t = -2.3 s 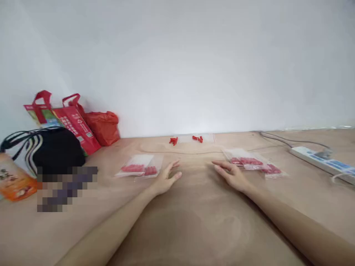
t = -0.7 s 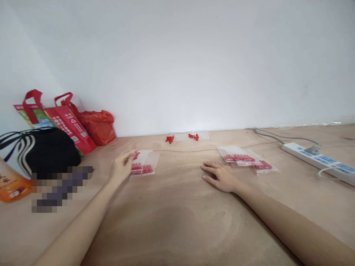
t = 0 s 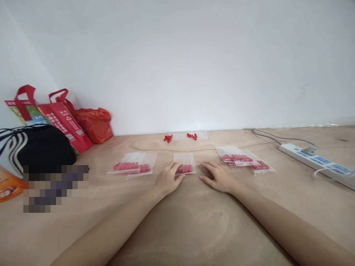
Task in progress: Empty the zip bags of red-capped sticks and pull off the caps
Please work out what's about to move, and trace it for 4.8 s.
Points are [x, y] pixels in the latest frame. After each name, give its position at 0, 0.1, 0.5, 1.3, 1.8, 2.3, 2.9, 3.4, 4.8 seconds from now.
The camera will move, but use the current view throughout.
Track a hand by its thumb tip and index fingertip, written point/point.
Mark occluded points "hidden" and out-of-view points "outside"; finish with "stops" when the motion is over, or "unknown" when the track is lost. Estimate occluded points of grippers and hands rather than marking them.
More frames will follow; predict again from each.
clear zip bag: [184, 163] [184, 163] [184, 162] [186, 161] [189, 162] [189, 160] [188, 160] [185, 168] [183, 172]
left hand: [184, 174]/[184, 166] [182, 174]/[183, 173] [185, 173]/[188, 174] [186, 173]/[189, 172] [187, 174]/[190, 174] [187, 174]/[189, 175] [188, 175]/[191, 175] [186, 176]/[186, 161] [185, 176]/[184, 166]
right hand: [202, 177]/[199, 165] [198, 178]/[195, 166] [191, 174]/[189, 175] [192, 171]/[191, 173] [191, 172]/[194, 176] [190, 172]/[190, 176] [192, 168]/[191, 175] [199, 175]/[194, 180] unknown

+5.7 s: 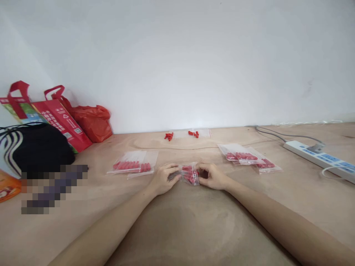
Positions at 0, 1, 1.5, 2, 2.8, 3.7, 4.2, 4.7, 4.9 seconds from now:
bunch of three red-capped sticks: [190, 170] [199, 168] [203, 171] [219, 151] [210, 159] [212, 158] [212, 158] [209, 158] [209, 158]
right hand: [197, 179]/[191, 175] [201, 175]/[196, 169] [202, 176]/[198, 169] [225, 158]/[217, 154] [209, 165]/[209, 158] [213, 162]/[213, 161] [219, 163]/[213, 160] [215, 164]/[210, 162] [210, 164]/[208, 161]

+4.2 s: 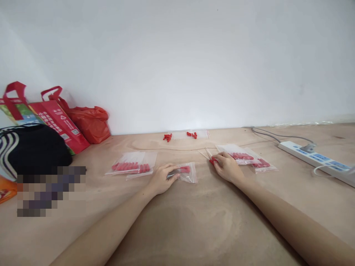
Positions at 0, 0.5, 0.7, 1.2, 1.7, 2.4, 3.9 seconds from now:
pair of red-capped sticks: hidden hidden hidden [188, 171] [191, 175] [207, 159] [206, 157]
left hand: [179, 174]/[181, 169] [179, 174]/[181, 169] [179, 174]/[180, 169] [182, 179]/[184, 170] [182, 184]/[185, 168] stops
right hand: [217, 163]/[211, 160] [213, 164]/[208, 162] [209, 164]/[206, 162] [192, 174]/[196, 175] [194, 179]/[198, 177] [214, 158]/[213, 154] [208, 165]/[202, 165]

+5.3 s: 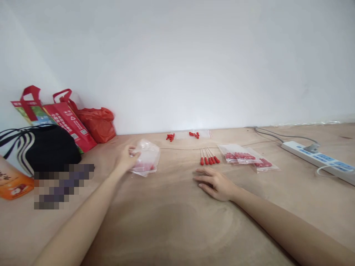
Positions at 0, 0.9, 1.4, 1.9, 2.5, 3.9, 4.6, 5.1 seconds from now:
clear zip bag: [146, 154] [129, 161] stops
clear zip bag: [146, 170] [158, 161] [186, 164] [186, 165] [187, 165] [182, 172] [182, 176] [184, 178]
left hand: [139, 153]/[135, 150] [159, 170]/[160, 173] [193, 177]/[190, 178] [194, 180]/[192, 180] [191, 174]/[192, 178] [185, 178]/[186, 174] [182, 184]/[185, 171] [183, 185]/[186, 172]
right hand: [202, 187]/[194, 181] [201, 186]/[195, 183] [202, 176]/[193, 175] [196, 175]/[196, 177] [197, 176]/[195, 177] [196, 177]/[197, 180] [193, 186]/[186, 173] [196, 181]/[188, 176]

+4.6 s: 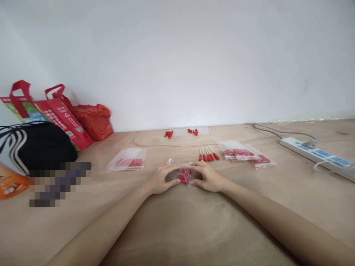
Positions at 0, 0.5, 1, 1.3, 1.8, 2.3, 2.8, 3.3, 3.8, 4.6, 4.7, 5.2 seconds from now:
pair of red-capped sticks: hidden hidden hidden [186, 173] [188, 175] [195, 173] [214, 144] [197, 153] stops
pair of red-capped sticks: hidden hidden hidden hidden hidden hidden [184, 170] [184, 170] [184, 170] [188, 174] [190, 174] [215, 149]
right hand: [191, 183]/[184, 170] [194, 178]/[186, 173] [193, 179]/[186, 171] [192, 176]/[186, 173] [191, 180]/[186, 173] [204, 178]/[198, 174] [219, 146]/[219, 145] [196, 154]/[193, 153] [194, 158]/[193, 158] [193, 178]/[195, 175] [196, 180]/[196, 176] [222, 148]/[221, 145]

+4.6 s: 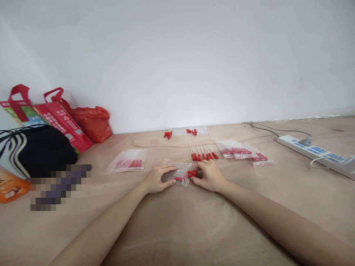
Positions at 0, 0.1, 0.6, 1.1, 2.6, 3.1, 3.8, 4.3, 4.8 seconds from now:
clear zip bag: [179, 173] [179, 173] [179, 172] [179, 172] hidden [181, 170] [172, 170] [183, 171] [146, 153]
pair of red-capped sticks: [188, 174] [190, 174] [213, 148] [205, 152] [202, 154] [202, 154] hidden hidden hidden
single red-capped stick: [176, 178] [176, 178] [176, 178] [176, 178] [180, 179] [215, 145] [199, 154] hidden hidden
right hand: [193, 178]/[195, 174] [196, 179]/[196, 176] [221, 147]/[220, 144] [209, 154]/[202, 153] [187, 181]/[189, 183] [224, 144]/[223, 145] [201, 158]/[199, 159] [202, 161]/[199, 159] [202, 165]/[198, 164]

